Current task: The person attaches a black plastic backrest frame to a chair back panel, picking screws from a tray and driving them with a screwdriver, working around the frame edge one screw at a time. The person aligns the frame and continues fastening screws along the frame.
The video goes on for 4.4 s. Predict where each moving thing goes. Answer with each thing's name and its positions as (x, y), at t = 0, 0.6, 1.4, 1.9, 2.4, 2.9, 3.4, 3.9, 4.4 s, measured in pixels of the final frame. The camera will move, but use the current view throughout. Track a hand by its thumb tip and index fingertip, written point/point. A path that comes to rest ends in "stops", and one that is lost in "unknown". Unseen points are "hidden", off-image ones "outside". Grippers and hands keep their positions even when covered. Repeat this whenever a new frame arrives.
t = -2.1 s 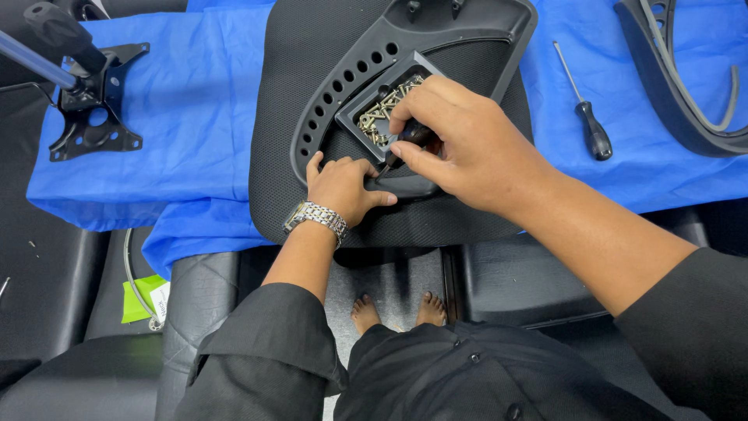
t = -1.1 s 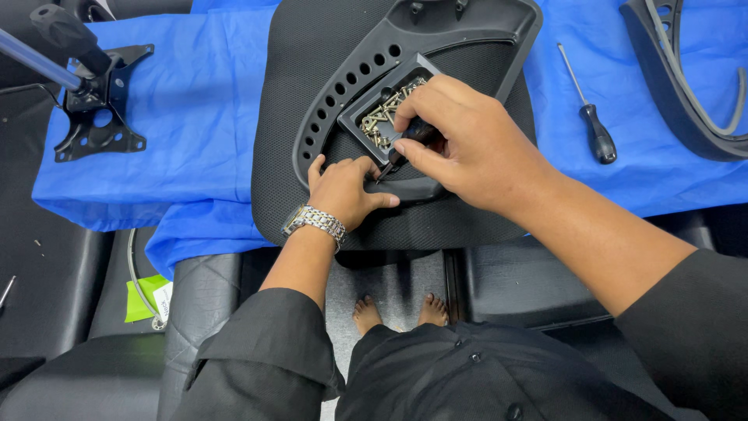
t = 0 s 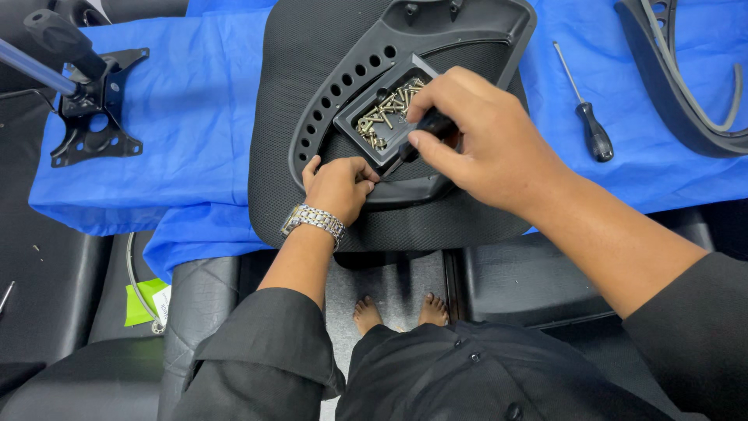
black-handled screwdriver: (421, 136) (482, 125) (485, 117) (493, 116) (475, 118) (428, 142) (444, 134) (457, 138) (416, 206)
left hand: (370, 185)/(374, 183) (371, 187)/(374, 184) (376, 181)/(372, 186) (372, 184)/(373, 187) (371, 184)/(373, 184) (372, 187)/(375, 187) (372, 189)/(376, 191) (383, 198)/(379, 192) (379, 192)/(381, 190)
right hand: (417, 137)/(420, 112) (485, 132)/(483, 113) (485, 129)/(479, 95) (486, 126)/(491, 83) (468, 122)/(480, 84) (425, 151)/(427, 116) (442, 140)/(448, 99) (425, 134)/(420, 133) (405, 218)/(394, 183)

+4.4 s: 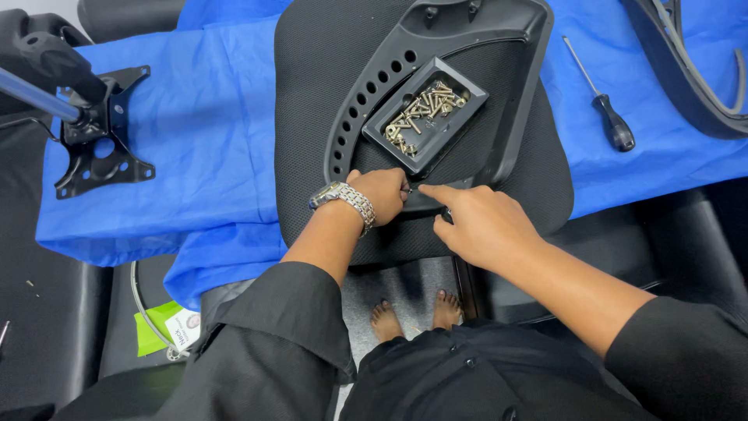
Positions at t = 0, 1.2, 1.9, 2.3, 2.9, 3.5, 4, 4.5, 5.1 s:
black-handled screwdriver: (450, 208) (458, 173) (456, 121) (460, 131) (469, 127) (464, 130) (468, 128) (466, 128) (462, 134)
right hand: (441, 221)/(424, 187) (445, 188)/(441, 155) (448, 124)/(454, 91) (458, 134)/(466, 108) (469, 129)/(479, 106) (463, 136)/(471, 110) (468, 134)/(478, 110) (465, 134)/(475, 111) (461, 141)/(469, 115)

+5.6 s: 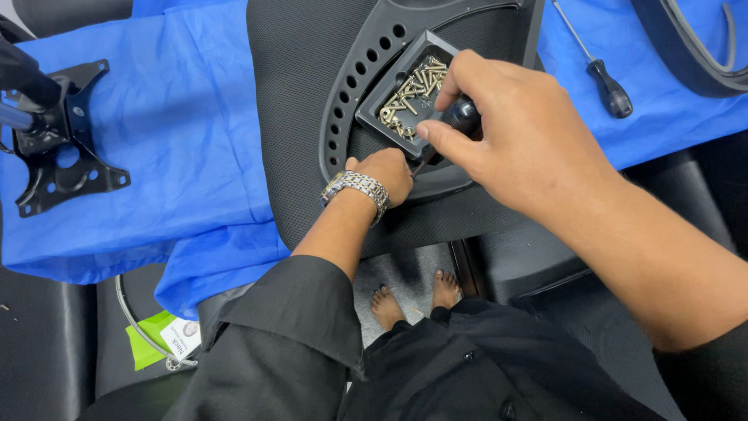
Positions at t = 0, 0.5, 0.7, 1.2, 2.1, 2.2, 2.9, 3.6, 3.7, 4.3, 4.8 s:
black-handled screwdriver: (450, 126) (453, 124) (447, 117) (448, 124) (448, 141) (451, 136) (460, 138) (445, 145) (446, 140) stops
small metal screw: (413, 175) hidden hidden hidden (397, 177) (399, 177) (408, 175) stops
right hand: (426, 129)/(450, 98) (436, 132)/(452, 101) (438, 133)/(452, 91) (450, 144)/(432, 106) (434, 139)/(440, 109) (445, 151)/(436, 113) (472, 153)/(441, 115) (449, 162)/(423, 122) (446, 155)/(440, 124) (442, 151)/(428, 117) (444, 156)/(422, 119)

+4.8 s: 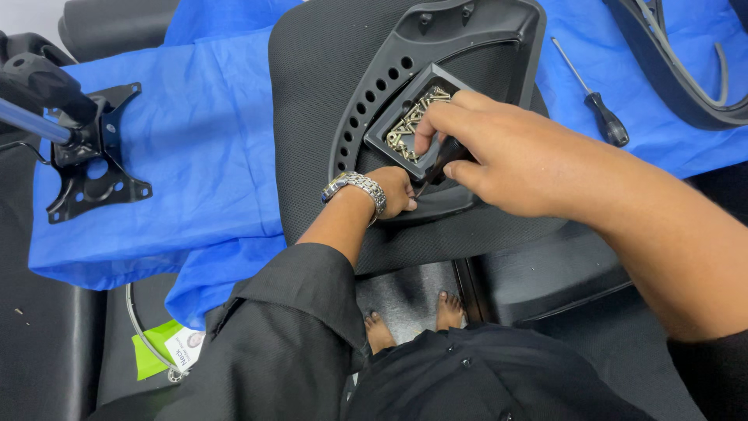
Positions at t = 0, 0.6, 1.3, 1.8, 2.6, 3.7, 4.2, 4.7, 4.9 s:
black-handled screwdriver: (445, 157) (461, 158) (455, 155) (454, 154) (452, 146) (461, 127) (567, 73) (514, 174) (494, 182)
black plastic chair frame with holes: (396, 82) (396, 82) (396, 82) (396, 82) (396, 82) (396, 82) (396, 82) (390, 88) (411, 85)
left hand: (414, 207)/(409, 204) (414, 207)/(410, 200) (414, 211)/(403, 201) (416, 209)/(403, 199) (418, 210)/(405, 200) (435, 218)/(400, 198) (431, 219)/(404, 197) (402, 220)/(382, 193) (381, 211)/(371, 181)
right hand: (446, 173)/(426, 140) (473, 171)/(444, 134) (459, 167)/(446, 126) (460, 169)/(441, 143) (457, 161)/(449, 136) (461, 143)/(461, 100) outside (476, 198)/(473, 174) (452, 205)/(459, 176)

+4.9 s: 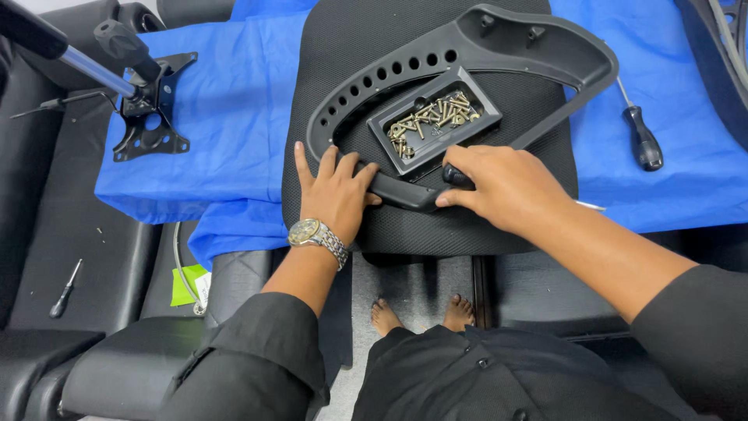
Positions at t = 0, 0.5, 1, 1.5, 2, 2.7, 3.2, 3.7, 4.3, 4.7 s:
black-handled screwdriver: (491, 184) (468, 188) (463, 187) (460, 192) (456, 195) (436, 190) (442, 169) (499, 145) (508, 141) (498, 137)
black plastic chair frame with holes: (431, 69) (435, 67) (434, 62) (430, 62) (428, 66) (428, 74) (428, 68) (412, 64) (406, 68) (409, 57)
black tray of screws: (434, 119) (434, 119) (437, 116) (434, 115) (431, 119) (427, 123) (427, 123) (414, 116) (431, 118) (428, 107)
small metal screw: hidden hidden hidden hidden hidden (392, 167) (399, 171) (400, 174) stops
left hand: (379, 196)/(374, 164) (374, 143)/(385, 139) (394, 143)/(397, 145) (402, 136)/(401, 136) (398, 132)/(396, 129) (390, 170)/(388, 160) (396, 177)/(393, 169) (381, 175)/(385, 171) (383, 185)/(389, 181) (393, 177)/(398, 171)
right hand: (441, 201)/(457, 172) (411, 197)/(439, 168) (408, 199)/(436, 172) (406, 204)/(431, 178) (405, 206)/(428, 180) (410, 208)/(431, 182) (424, 187)/(436, 172) (438, 157)/(436, 130) (439, 165)/(445, 132) (423, 135)/(446, 105)

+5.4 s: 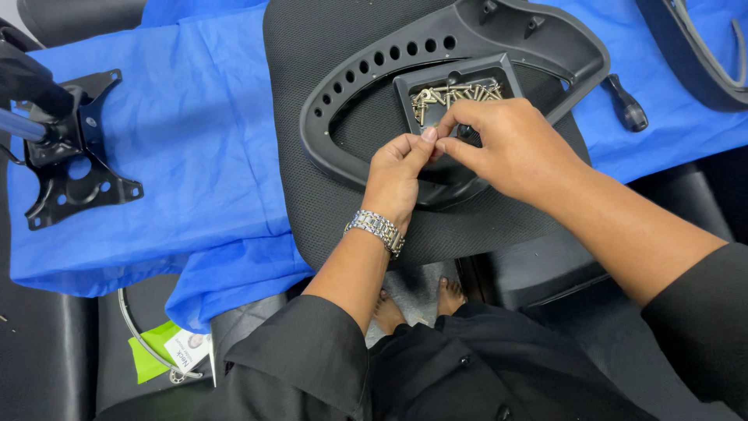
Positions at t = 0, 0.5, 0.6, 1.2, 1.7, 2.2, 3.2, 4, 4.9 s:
black-handled screwdriver: (465, 132) (471, 132) (474, 121) (478, 134) (474, 130) (526, 135) (468, 150) (532, 88) (508, 142)
small metal screw: (436, 141) (447, 146) (439, 139) (437, 150) (443, 149) (444, 184) (444, 186) (436, 191) (434, 188)
left hand: (432, 131)/(440, 147) (443, 136)/(452, 154) (440, 132)/(448, 149) (436, 153)/(445, 159) (436, 152)/(438, 158) (441, 197)/(422, 170) (433, 195)/(431, 180) (426, 196)/(430, 193) (430, 193)/(429, 193)
right hand: (442, 145)/(444, 130) (448, 150)/(449, 142) (448, 145)/(446, 136) (446, 153)/(443, 148) (455, 152)/(449, 146) (451, 180)/(453, 175) (473, 164)/(444, 157) (579, 55)/(597, 68) (499, 154)/(512, 116)

